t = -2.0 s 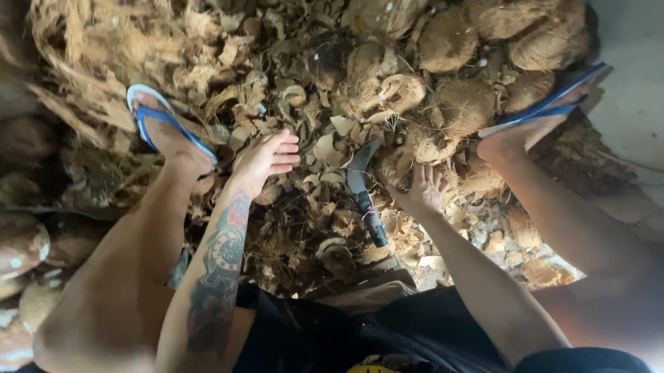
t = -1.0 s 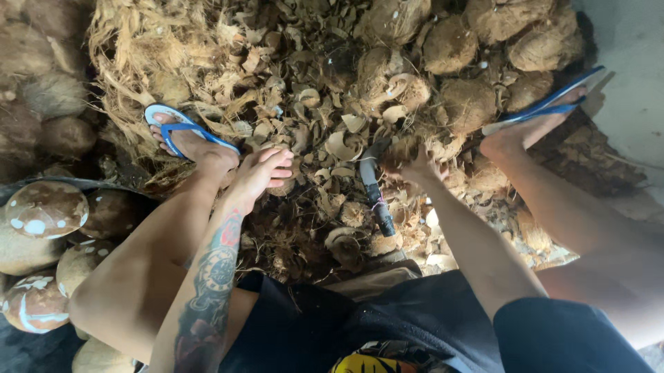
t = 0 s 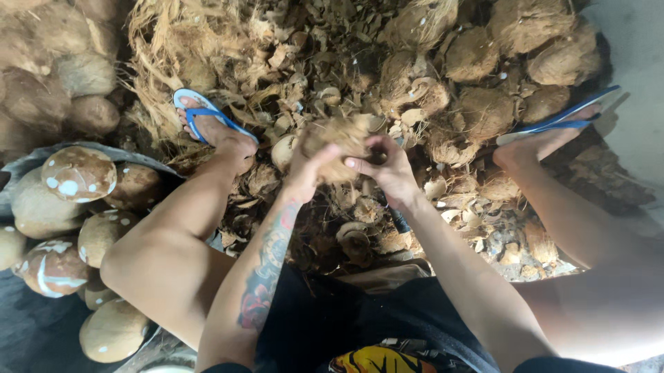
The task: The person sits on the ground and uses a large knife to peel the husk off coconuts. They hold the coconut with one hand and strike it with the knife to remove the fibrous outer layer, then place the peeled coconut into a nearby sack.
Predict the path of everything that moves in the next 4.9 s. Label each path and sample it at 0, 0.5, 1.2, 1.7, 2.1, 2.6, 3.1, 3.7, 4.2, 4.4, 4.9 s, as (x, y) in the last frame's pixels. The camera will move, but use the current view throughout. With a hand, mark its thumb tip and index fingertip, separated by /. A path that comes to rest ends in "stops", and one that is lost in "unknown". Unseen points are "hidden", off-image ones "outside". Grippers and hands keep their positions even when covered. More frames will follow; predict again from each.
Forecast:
brown fibrous coconut: (338, 147) (323, 148) (327, 156) (332, 182) (333, 182) (321, 178) (316, 170) (314, 167) (336, 177) (344, 178) (339, 176)
large curved knife with black handle: (395, 214) (395, 214) (405, 192) (368, 268) (439, 328) (440, 313) (383, 257) (369, 193) (368, 243) stops
left hand: (347, 144)/(327, 122) (282, 135)/(295, 133) (279, 136)/(302, 136) (306, 161)/(315, 158) (312, 163)/(324, 167) (314, 163)/(325, 165) (316, 162)/(328, 162) (318, 158)/(330, 156) (328, 159)/(340, 154) (317, 154)/(332, 151) (322, 143)/(333, 140)
right hand: (337, 164)/(361, 146) (426, 182)/(431, 174) (393, 202)/(393, 199) (366, 248)/(375, 274) (385, 259)/(396, 266) (379, 261)/(391, 275) (368, 257)/(376, 260) (369, 218)/(384, 202) (336, 163)/(347, 142) (340, 146)/(351, 167) (405, 103)/(387, 147)

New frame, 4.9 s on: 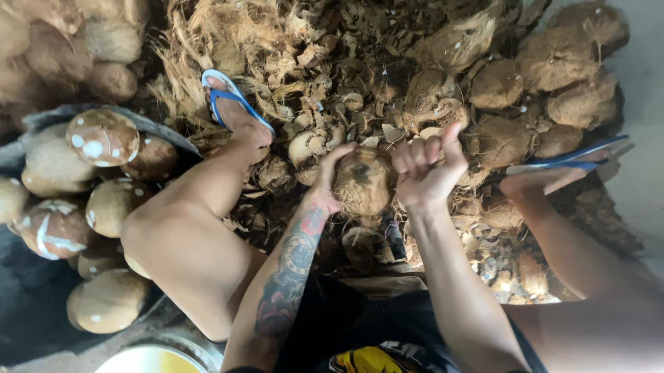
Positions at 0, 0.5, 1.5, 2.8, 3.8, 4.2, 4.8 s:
brown fibrous coconut: (363, 181) (380, 196) (379, 184) (394, 208) (382, 203) (393, 203) (381, 195)
left hand: (355, 146)/(363, 146) (373, 184)/(377, 163) (363, 161)/(364, 154) (364, 204)/(376, 188) (397, 188)/(396, 171) (395, 182)/(396, 169) (376, 170)/(378, 169)
right hand: (453, 123)/(427, 162) (492, 111)/(486, 153) (445, 137)/(444, 146) (532, 159)/(512, 162) (401, 180)/(402, 182) (466, 156)/(459, 161) (459, 168)/(452, 174)

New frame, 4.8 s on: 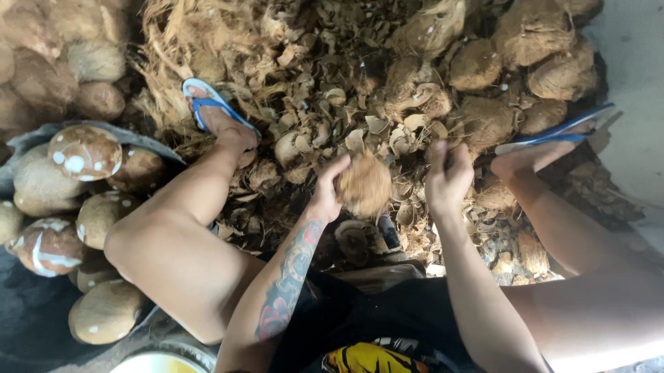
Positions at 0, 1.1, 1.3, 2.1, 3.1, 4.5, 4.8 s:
brown fibrous coconut: (363, 184) (330, 169) (328, 169) (337, 170) (317, 189) (321, 193) (323, 188)
large curved knife with black handle: (386, 225) (386, 225) (386, 225) (378, 212) (501, 318) (361, 238) (473, 372)
clump of loose husk fibres: hidden (336, 88) (279, 73) hidden hidden hidden hidden
left hand: (353, 159)/(358, 159) (303, 151)/(311, 151) (300, 156)/(309, 157) (313, 149)/(323, 148) (294, 168)/(312, 166) (307, 168)/(318, 166) (304, 166)/(321, 165)
right hand: (435, 147)/(429, 154) (317, 82)/(332, 77) (265, 63)/(280, 61) (372, 230)/(382, 220) (388, 294)/(388, 301) (362, 275)/(371, 287) (371, 295)/(367, 299)

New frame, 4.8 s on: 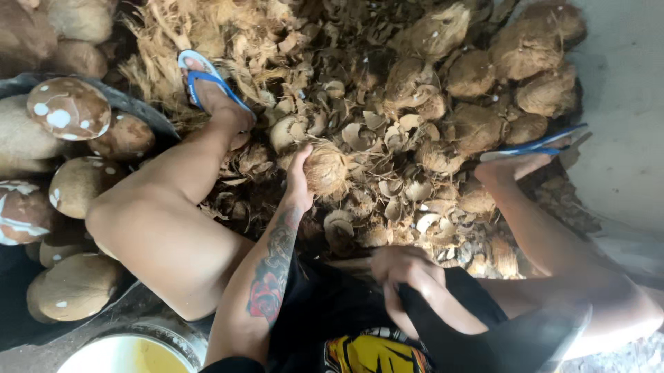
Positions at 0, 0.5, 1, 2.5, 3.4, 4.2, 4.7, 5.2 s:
brown fibrous coconut: (325, 169) (321, 145) (327, 168) (324, 174) (318, 175) (319, 168) (321, 167) (332, 181)
large curved knife with black handle: (482, 342) (412, 214) (373, 229) (370, 225) (387, 221) (461, 278) (433, 229) (390, 234)
left hand: (309, 144)/(324, 147) (301, 146)/(316, 133) (315, 148)/(322, 151) (297, 147)/(309, 155) (289, 147)/(321, 137) (305, 142)/(315, 143) (303, 145)/(317, 144) (318, 156)/(327, 155)
right hand: (384, 269)/(378, 273) (408, 288)/(399, 281) (371, 253)/(376, 261) (370, 259)/(375, 260) (380, 257)/(381, 269) (377, 276)/(379, 275) (387, 284)/(388, 286) (374, 288)/(380, 291)

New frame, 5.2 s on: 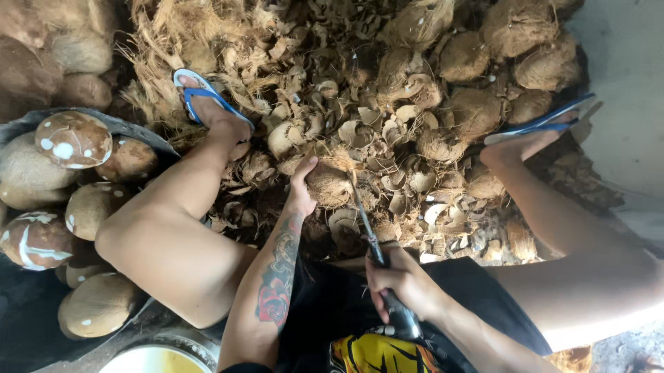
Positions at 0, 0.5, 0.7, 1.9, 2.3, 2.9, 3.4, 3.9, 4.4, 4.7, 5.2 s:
brown fibrous coconut: (331, 181) (324, 173) (325, 179) (319, 168) (318, 172) (320, 173) (319, 165) (321, 175) (320, 163) (315, 169) (315, 161)
large curved knife with black handle: (370, 234) (355, 211) (373, 226) (374, 199) (363, 219) (366, 216) (446, 299) (566, 318) (448, 201) (382, 221) (370, 212)
left hand: (314, 158)/(325, 157) (311, 152)/(318, 151) (308, 153)/(321, 154) (293, 148)/(314, 140) (301, 158)/(306, 148) (299, 148)/(314, 146) (296, 148)/(316, 151) (303, 152)/(310, 151) (290, 152)/(301, 152) (285, 147)/(301, 143) (294, 143)/(304, 145)
right hand: (372, 287)/(379, 289) (361, 261)/(376, 252) (371, 271)/(381, 283) (377, 250)/(383, 259) (368, 250)/(371, 256) (369, 245)/(375, 247) (372, 248)/(372, 241) (399, 260)/(397, 257) (394, 266)/(398, 274) (379, 245)/(388, 262) (369, 247)/(374, 246)

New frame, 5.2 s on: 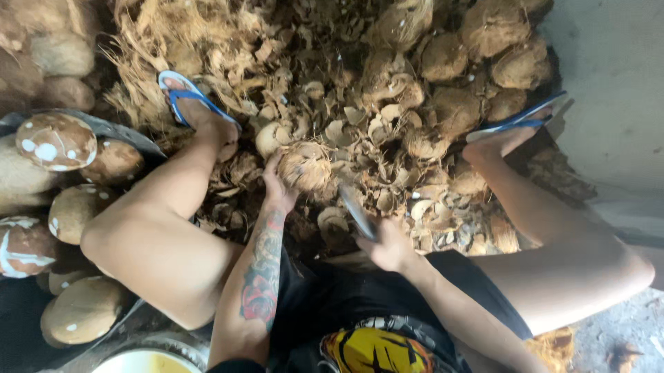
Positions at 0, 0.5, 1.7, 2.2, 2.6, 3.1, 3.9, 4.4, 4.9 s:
brown fibrous coconut: (305, 168) (309, 176) (320, 182) (313, 175) (308, 174) (309, 172) (305, 172) (305, 178) (305, 177)
large curved knife with black handle: (359, 213) (478, 314) (407, 202) (364, 211) (476, 333) (527, 255) (436, 333) (383, 206) (365, 202)
left hand: (285, 151)/(294, 152) (282, 154)/(298, 162) (302, 161)/(307, 165) (289, 165)/(302, 157) (289, 159)/(297, 156) (291, 153)/(300, 150) (285, 154)/(292, 148) (278, 153)/(295, 155) (274, 147)/(299, 148)
right hand: (360, 248)/(364, 246) (371, 250)/(382, 249) (383, 258)/(387, 265) (368, 255)/(372, 263) (382, 262)/(383, 265) (401, 257)/(403, 268) (359, 265)/(368, 280) (374, 260)/(377, 263) (369, 257)/(377, 268)

